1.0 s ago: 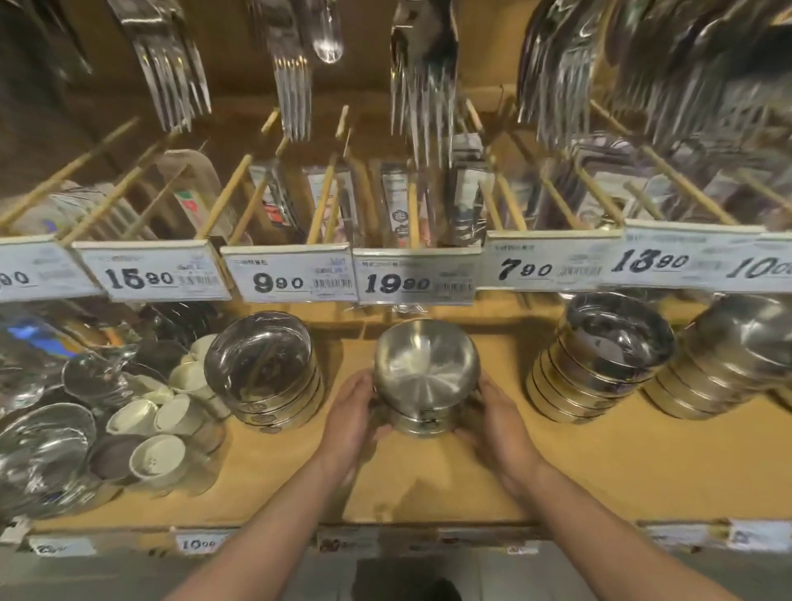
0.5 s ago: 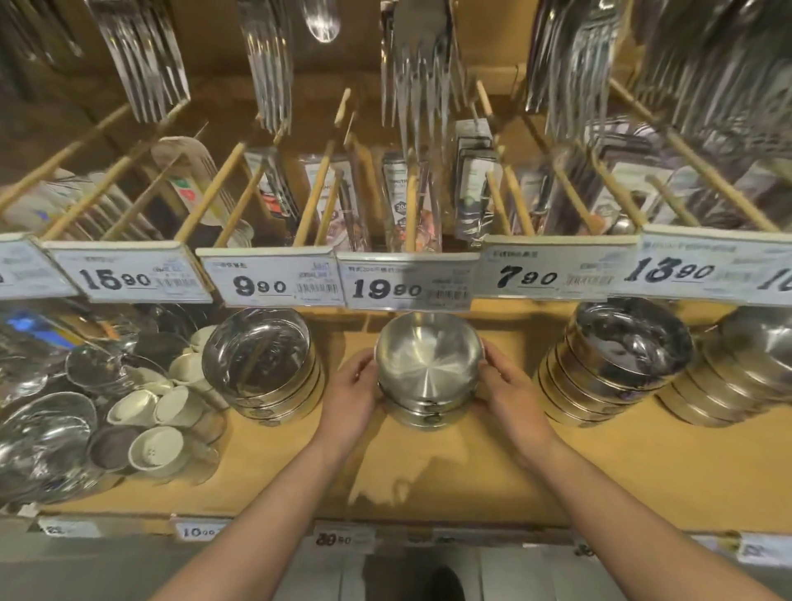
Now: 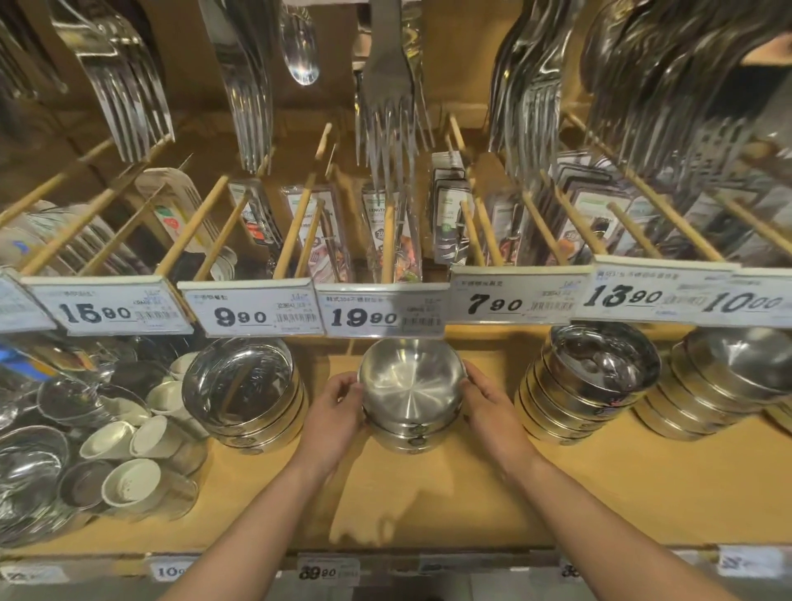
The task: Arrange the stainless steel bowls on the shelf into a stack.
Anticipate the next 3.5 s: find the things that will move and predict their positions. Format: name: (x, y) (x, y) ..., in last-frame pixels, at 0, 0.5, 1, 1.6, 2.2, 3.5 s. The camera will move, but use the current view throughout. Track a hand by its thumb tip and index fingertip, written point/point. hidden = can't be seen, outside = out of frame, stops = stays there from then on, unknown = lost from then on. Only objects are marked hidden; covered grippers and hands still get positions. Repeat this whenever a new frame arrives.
left hand: (359, 382)/(372, 380) (359, 384)/(372, 384) (358, 379)/(372, 385) (355, 387)/(375, 386) (354, 382)/(372, 383) (352, 409)/(365, 408)
right hand: (457, 379)/(443, 353) (461, 380)/(447, 352) (463, 379)/(449, 350) (466, 379)/(446, 357) (466, 378)/(446, 360) (470, 408)/(462, 399)

